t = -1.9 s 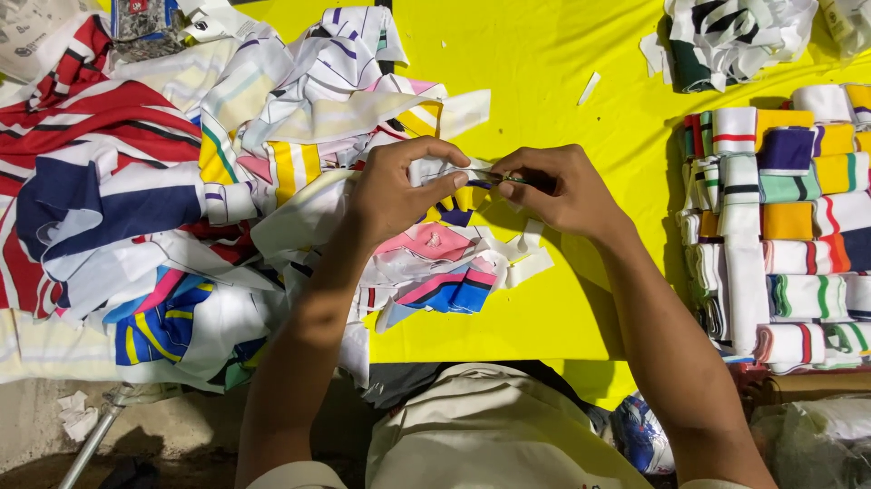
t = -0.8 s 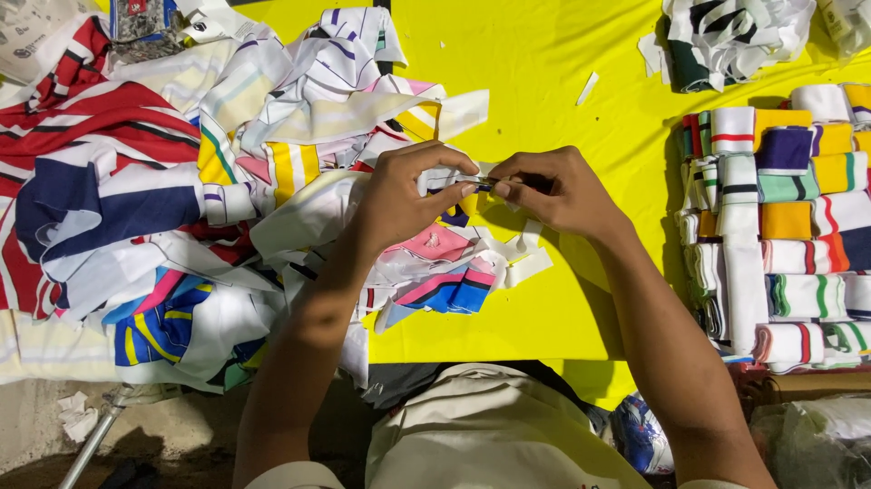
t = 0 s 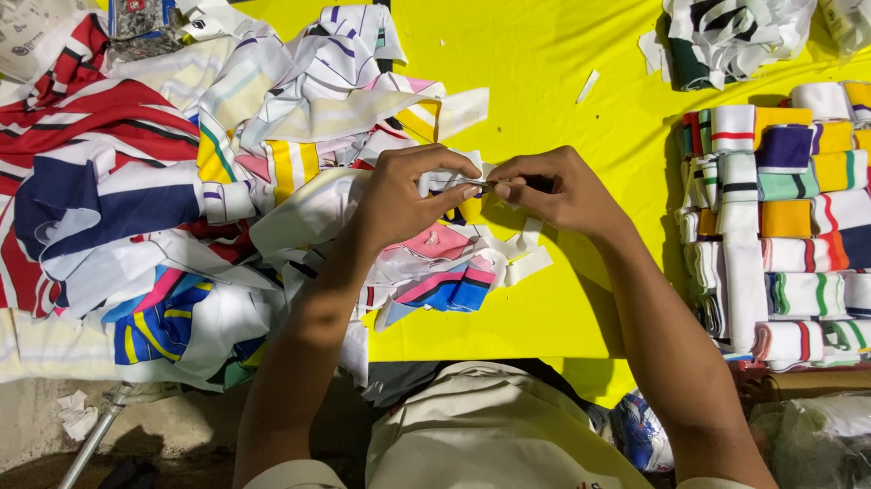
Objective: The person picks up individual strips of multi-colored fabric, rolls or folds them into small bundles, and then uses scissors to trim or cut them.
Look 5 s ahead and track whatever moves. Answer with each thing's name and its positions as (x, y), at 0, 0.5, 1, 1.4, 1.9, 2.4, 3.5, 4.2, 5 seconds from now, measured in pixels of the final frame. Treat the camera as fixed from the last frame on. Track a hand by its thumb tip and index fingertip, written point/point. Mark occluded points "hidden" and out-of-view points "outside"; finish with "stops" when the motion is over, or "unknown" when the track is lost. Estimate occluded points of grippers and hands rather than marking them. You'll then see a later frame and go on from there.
white, purple and yellow fabric strip: (460, 179) (460, 178) (460, 178) (460, 177) (460, 176) (470, 176) (476, 180) (483, 185) (480, 178)
red and black thread snips: (517, 181) (517, 181) (517, 181) (518, 179) (518, 179) (532, 164) (538, 154) (547, 155) (533, 154)
left hand: (472, 186)/(481, 171) (473, 186)/(480, 169) (474, 186)/(480, 168) (473, 185)/(479, 166) (470, 183)/(478, 166) (461, 171)/(465, 145) (460, 166)/(477, 130) (452, 182)/(481, 198) (472, 197)/(482, 189)
right hand: (501, 189)/(484, 183) (501, 185)/(483, 182) (502, 185)/(485, 182) (501, 187)/(486, 184) (503, 183)/(486, 180) (519, 163)/(502, 168) (504, 173)/(503, 164) (511, 174)/(514, 174) (501, 167)/(502, 160)

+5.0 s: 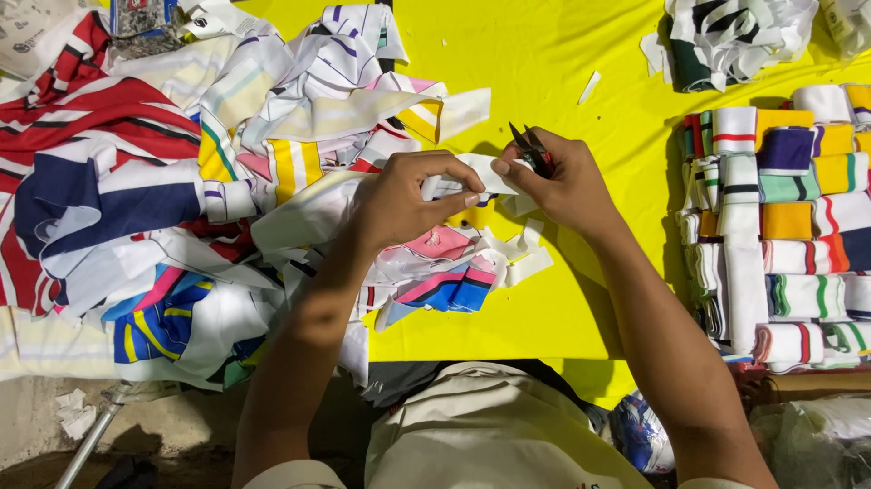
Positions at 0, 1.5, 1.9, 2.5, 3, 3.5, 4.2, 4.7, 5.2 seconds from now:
white, purple and yellow fabric strip: (482, 178) (464, 183) stops
red and black thread snips: (535, 155) (513, 184) (514, 183) stops
left hand: (473, 197)/(483, 189) (459, 178)/(470, 167) (458, 177)/(471, 169) (461, 185)/(469, 166) (464, 185)/(473, 165) stops
right hand: (502, 167)/(503, 161) (505, 190)/(487, 179) (506, 186)/(492, 181) (507, 180)/(493, 181) (506, 179)/(492, 181) (506, 181)/(488, 185) (504, 182)/(488, 187) (502, 178)/(484, 182) (504, 179)/(486, 179)

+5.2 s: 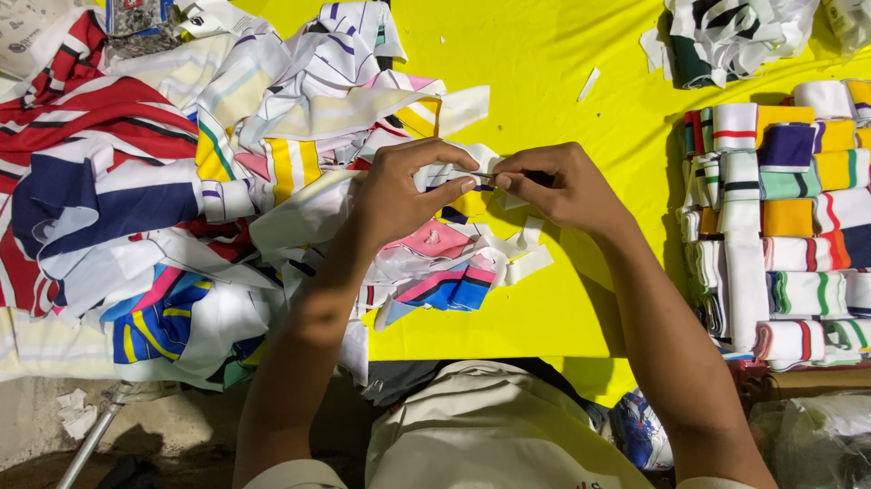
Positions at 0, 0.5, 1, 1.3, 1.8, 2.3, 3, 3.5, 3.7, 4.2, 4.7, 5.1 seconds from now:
left hand: (468, 182)/(476, 165) (462, 174)/(471, 163) (455, 174)/(470, 162) (450, 173)/(469, 162) (459, 177)/(471, 161) (456, 178)/(471, 168) (462, 186)/(474, 167) (458, 184)/(471, 163) (460, 184)/(473, 162) (471, 194)/(482, 169) stops
right hand: (504, 178)/(485, 177) (506, 175)/(488, 175) (508, 177)/(488, 178) (509, 177)/(488, 179) (507, 178)/(487, 179) (506, 179)/(488, 183) (505, 180)/(489, 182) (505, 183)/(489, 185) (503, 184)/(491, 187) (499, 188)/(490, 194) (502, 183)/(491, 191) (502, 180)/(490, 186)

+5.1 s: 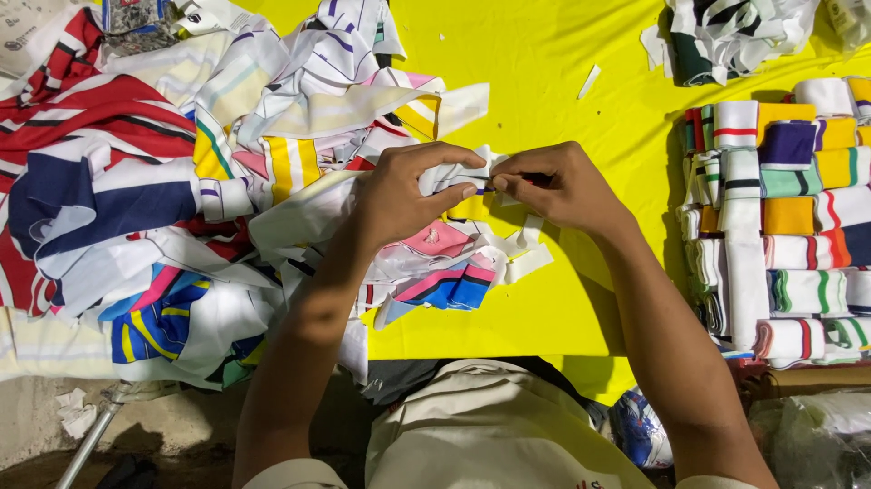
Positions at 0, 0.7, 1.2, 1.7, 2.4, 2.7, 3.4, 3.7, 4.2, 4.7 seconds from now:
white, purple and yellow fabric strip: (460, 177) (469, 174) (469, 172) (469, 176) (483, 187) (483, 177) (483, 173) (484, 167) (484, 167) (482, 176)
red and black thread snips: (520, 178) (531, 157) (533, 152) (546, 156) (548, 159) (539, 152) (539, 145) (541, 144) (539, 144) (541, 170)
left hand: (468, 186)/(480, 160) (485, 188)/(486, 135) (444, 172)/(452, 165) (444, 167)/(434, 139) (466, 165)/(483, 165) (469, 175)/(469, 165) (475, 185)/(480, 162) (467, 180)/(487, 179) (475, 189)/(484, 177) (475, 179)/(477, 163)
right hand: (501, 178)/(489, 184) (492, 175)/(479, 136) (499, 184)/(493, 162) (504, 171)/(503, 168) (515, 175)/(515, 186) (505, 162)/(506, 177) (512, 154)/(515, 174) (513, 151)/(514, 170) (513, 147)/(512, 157) (535, 160)/(512, 173)

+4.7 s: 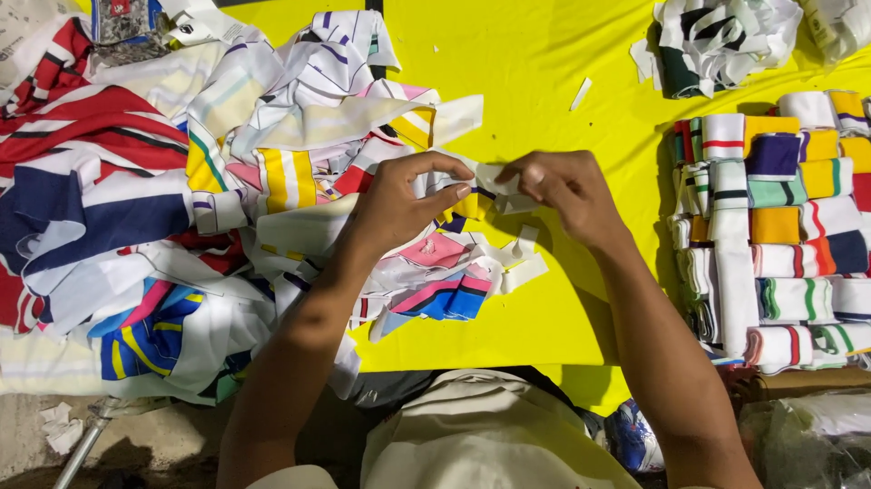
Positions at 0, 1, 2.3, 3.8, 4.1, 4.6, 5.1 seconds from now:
white, purple and yellow fabric strip: (476, 185) (458, 185) (466, 188) (463, 191) (464, 190) (472, 184) (472, 192)
red and black thread snips: (533, 179) (513, 191) (515, 195) (517, 192) (517, 192) (519, 161) (515, 178)
left hand: (469, 188)/(471, 173) (466, 190)/(470, 172) (471, 198)/(478, 181) (472, 199)/(482, 178) (471, 199)/(481, 178) (460, 179)/(467, 152) (477, 199)/(481, 157)
right hand: (528, 170)/(505, 182) (500, 189)/(482, 182) (497, 190)/(479, 195) (495, 194)/(479, 192) (496, 193)/(481, 193) (525, 154)/(495, 157) (486, 207)/(486, 190)

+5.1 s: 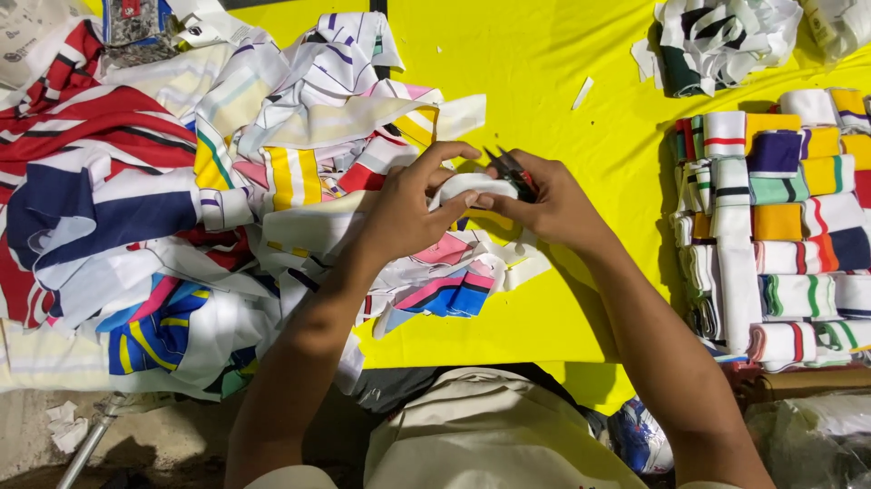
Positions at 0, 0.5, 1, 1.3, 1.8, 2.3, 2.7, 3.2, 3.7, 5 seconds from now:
white, purple and yellow fabric strip: (474, 189) (474, 178) (478, 188) (476, 188) (473, 191) (479, 184) (476, 181) (440, 190) (442, 195) (461, 183)
red and black thread snips: (516, 175) (538, 158) (539, 158) (534, 164) (532, 161) (541, 151) (530, 159) (482, 178) (479, 185) (518, 184)
left hand: (478, 195)/(482, 153) (432, 172)/(464, 148) (461, 188)/(479, 177) (471, 184)/(477, 165) (459, 180)/(462, 165) (469, 204)/(480, 190) (464, 205)/(470, 192) (456, 185)/(463, 172) (445, 188)/(459, 176) (464, 190)/(465, 172)
right hand: (487, 204)/(487, 187) (507, 173)/(508, 169) (507, 172)/(508, 173) (503, 179)/(505, 178) (500, 187)/(502, 176) (506, 174)/(508, 164) (503, 165)/(504, 154) (472, 195)/(478, 163) (471, 198)/(472, 170) (504, 185)/(493, 185)

